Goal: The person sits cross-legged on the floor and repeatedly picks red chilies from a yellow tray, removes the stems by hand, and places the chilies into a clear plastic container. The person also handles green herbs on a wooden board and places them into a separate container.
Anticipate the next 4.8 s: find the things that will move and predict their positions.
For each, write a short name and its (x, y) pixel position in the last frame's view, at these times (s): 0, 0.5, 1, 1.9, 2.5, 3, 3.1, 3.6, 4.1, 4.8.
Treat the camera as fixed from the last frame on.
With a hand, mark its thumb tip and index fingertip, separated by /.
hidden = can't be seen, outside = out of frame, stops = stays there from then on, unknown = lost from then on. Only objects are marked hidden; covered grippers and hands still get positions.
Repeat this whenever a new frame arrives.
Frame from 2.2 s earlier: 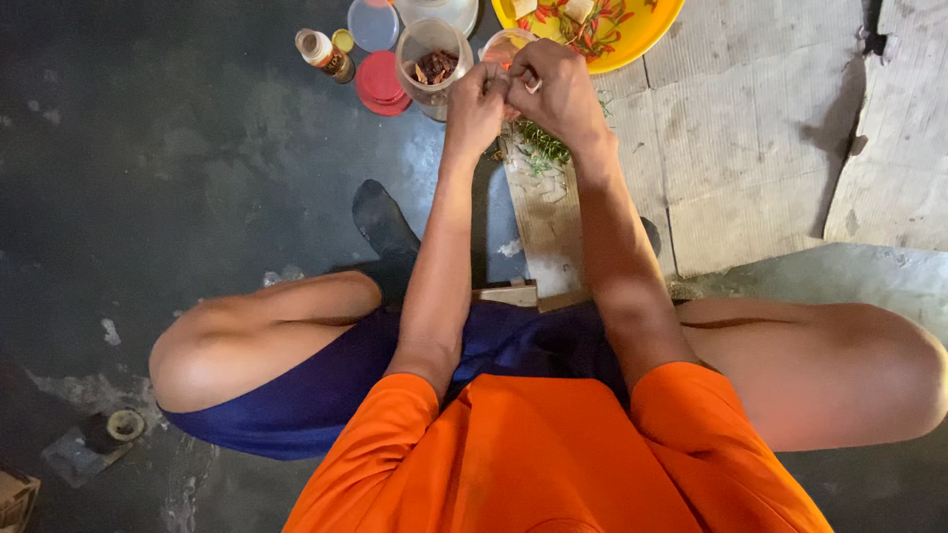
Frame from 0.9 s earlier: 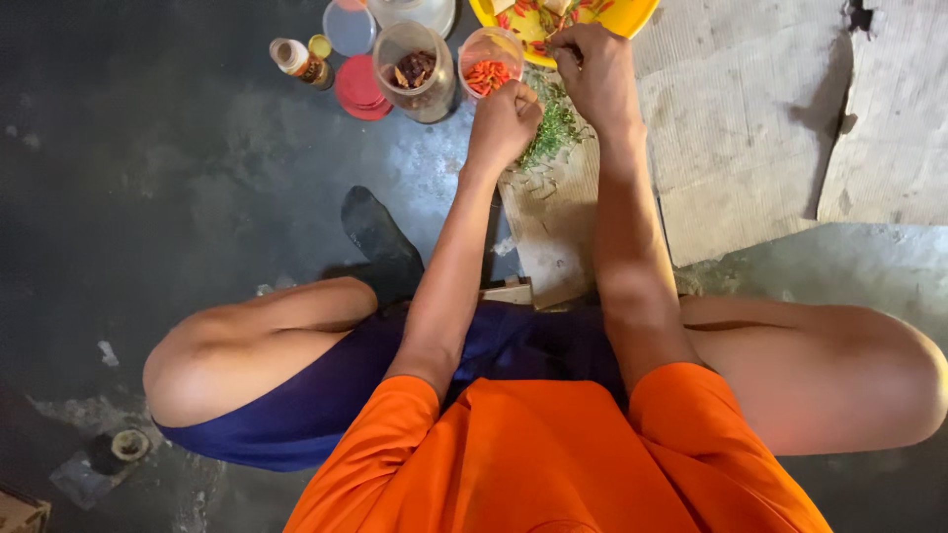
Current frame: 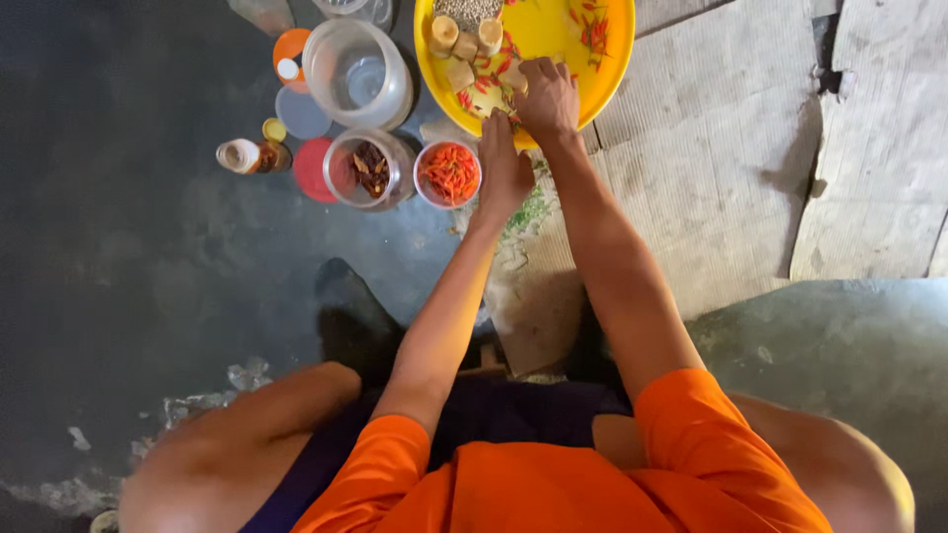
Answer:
short beige cylindrical chunk: (514, 77) (529, 38) (540, 18) stops
handful of red chilies: (496, 101) (496, 101) (496, 101) (493, 90) (522, 107) (520, 110) (522, 111) (525, 119) (532, 112) (545, 130)
left hand: (521, 157)/(500, 114) (507, 129)/(474, 98) (498, 125)/(464, 104) (499, 136)/(473, 107) (514, 149)/(503, 119) (517, 142)/(500, 107) (518, 147)/(498, 111) (521, 155)/(490, 112) (519, 145)/(504, 108) (492, 97)/(524, 88)
right hand: (518, 93)/(523, 68) (531, 70)/(541, 38) (500, 74)/(502, 61) (497, 96)/(492, 83) (525, 107)/(516, 102) (515, 142)/(510, 114) (517, 142)/(512, 122) (525, 155)/(513, 129) (533, 106)/(528, 91) (555, 111)/(545, 95)

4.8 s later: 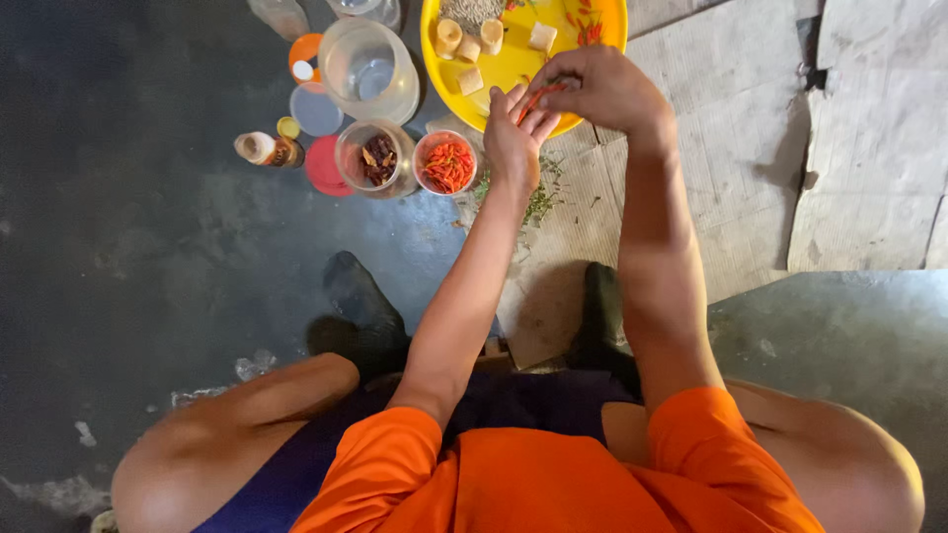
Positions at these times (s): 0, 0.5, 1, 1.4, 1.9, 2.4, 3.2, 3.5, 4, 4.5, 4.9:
handful of red chilies: (536, 101) (446, 133) (429, 133) (433, 140) (408, 134) (412, 137) (431, 140) stops
left hand: (491, 95)/(522, 88) (429, 103)/(445, 95) (394, 103)/(422, 103) (398, 106)/(430, 87) (404, 107)/(417, 104) (418, 109)/(427, 111) (442, 109)/(462, 125) (417, 101)/(452, 101) (426, 107)/(451, 115) (420, 106)/(447, 110) (438, 111)/(444, 108)
right hand: (550, 102)/(540, 88) (454, 151)/(430, 131) (412, 133)/(406, 121) (417, 137)/(415, 128) (416, 117)/(421, 102) (429, 120)/(422, 110) (459, 120)/(464, 111) (480, 122)/(476, 110) (445, 128)/(443, 117) (447, 117)/(449, 103) (445, 118)/(447, 102)

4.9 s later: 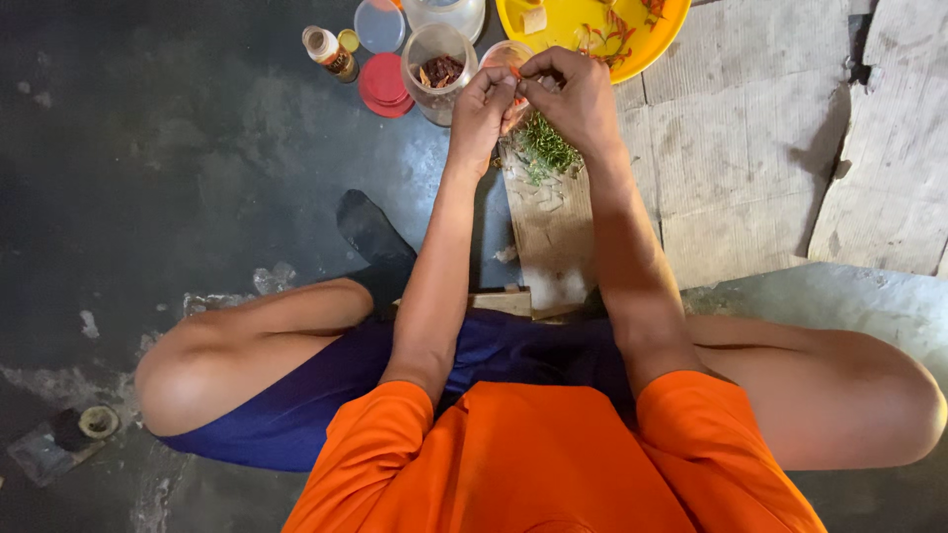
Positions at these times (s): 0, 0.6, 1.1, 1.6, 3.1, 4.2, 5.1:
left hand: (512, 80)/(517, 79) (515, 80)/(517, 81) (510, 84)/(513, 75) (509, 83)/(514, 81) (500, 97)/(505, 79) (501, 89)/(505, 81) (494, 85)/(494, 79)
right hand: (526, 85)/(530, 70) (531, 72)/(534, 55) (525, 86)/(527, 63) (526, 86)/(528, 63) (520, 99)/(517, 85) (522, 90)/(520, 81) (522, 86)/(523, 76)

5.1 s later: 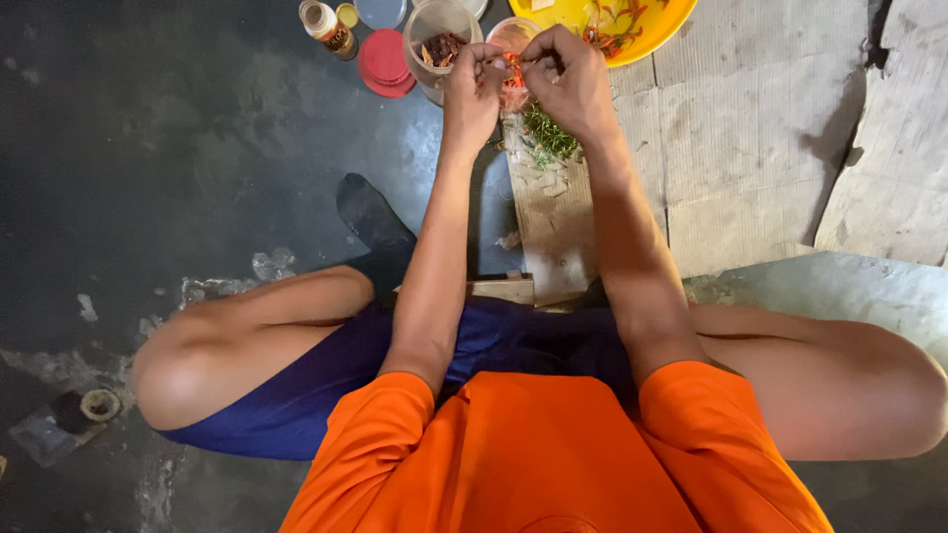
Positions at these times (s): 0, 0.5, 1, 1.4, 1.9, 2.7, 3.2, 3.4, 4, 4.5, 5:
left hand: (499, 62)/(499, 55) (512, 61)/(510, 51) (512, 66)/(511, 57) (513, 70)/(515, 57) (498, 56)/(499, 45) (509, 66)/(516, 59) (496, 58)/(494, 42) (467, 42)/(520, 70) (501, 52)/(518, 78) (515, 70)/(519, 62) (523, 76)/(526, 78)
right hand: (529, 64)/(531, 53) (530, 64)/(538, 41) (541, 78)/(551, 59) (530, 70)/(534, 62) (532, 52)/(536, 36) (530, 65)/(532, 60) (575, 84)/(577, 69) (540, 69)/(537, 55) (528, 65)/(526, 53) (532, 70)/(535, 60) (540, 78)/(538, 73)

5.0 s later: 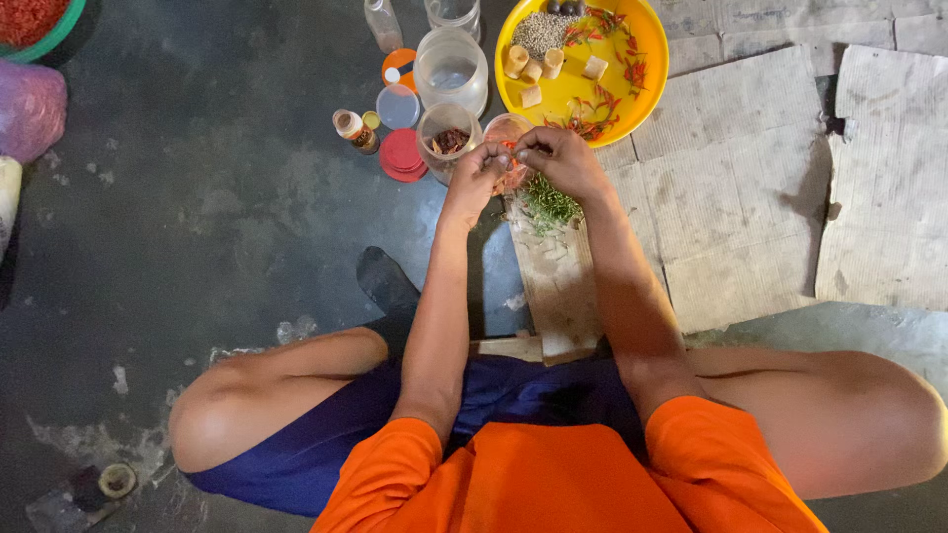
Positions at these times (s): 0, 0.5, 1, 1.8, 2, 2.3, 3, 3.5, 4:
left hand: (509, 155)/(512, 156) (493, 150)/(492, 147) (488, 153)/(495, 134) (464, 138)/(488, 125) (480, 137)/(498, 148) (499, 154)/(504, 155) (502, 150)/(507, 151) (500, 147)/(503, 149) (466, 135)/(509, 157)
right hand: (523, 156)/(521, 152) (534, 150)/(533, 147) (537, 150)/(538, 142) (497, 172)/(495, 165) (512, 157)/(506, 151) (514, 155)/(511, 146) (517, 149)/(514, 143) (525, 154)/(522, 148) (527, 154)/(524, 148)

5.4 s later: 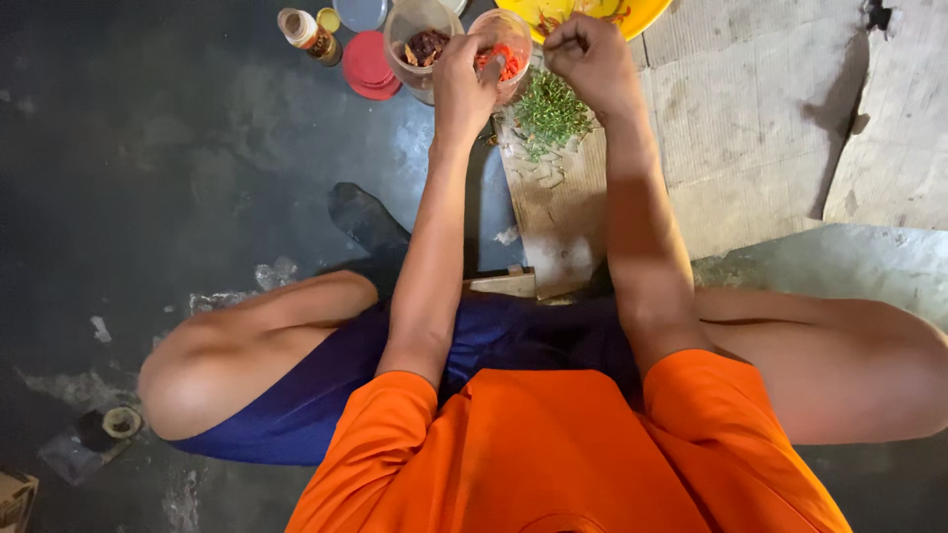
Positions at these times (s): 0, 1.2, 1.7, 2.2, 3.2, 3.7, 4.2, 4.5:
handful of red chilies: hidden (620, 33) (624, 34) (628, 24) (661, 14) (614, 72) (599, 71) (553, 71)
left hand: (495, 60)/(490, 38) (603, 86)/(591, 44) (600, 83)/(602, 48) (600, 81)/(612, 41) (575, 34)/(594, 54) (591, 58)/(596, 55) (582, 43)/(597, 48) (537, 38)/(553, 44)
right hand: (550, 57)/(552, 46) (626, 47)/(638, 18) (609, 55)/(609, 33) (607, 49)/(612, 29) (646, 36)/(642, 11) (624, 83)/(607, 61) (635, 33)/(628, 15) (566, 61)/(561, 43)

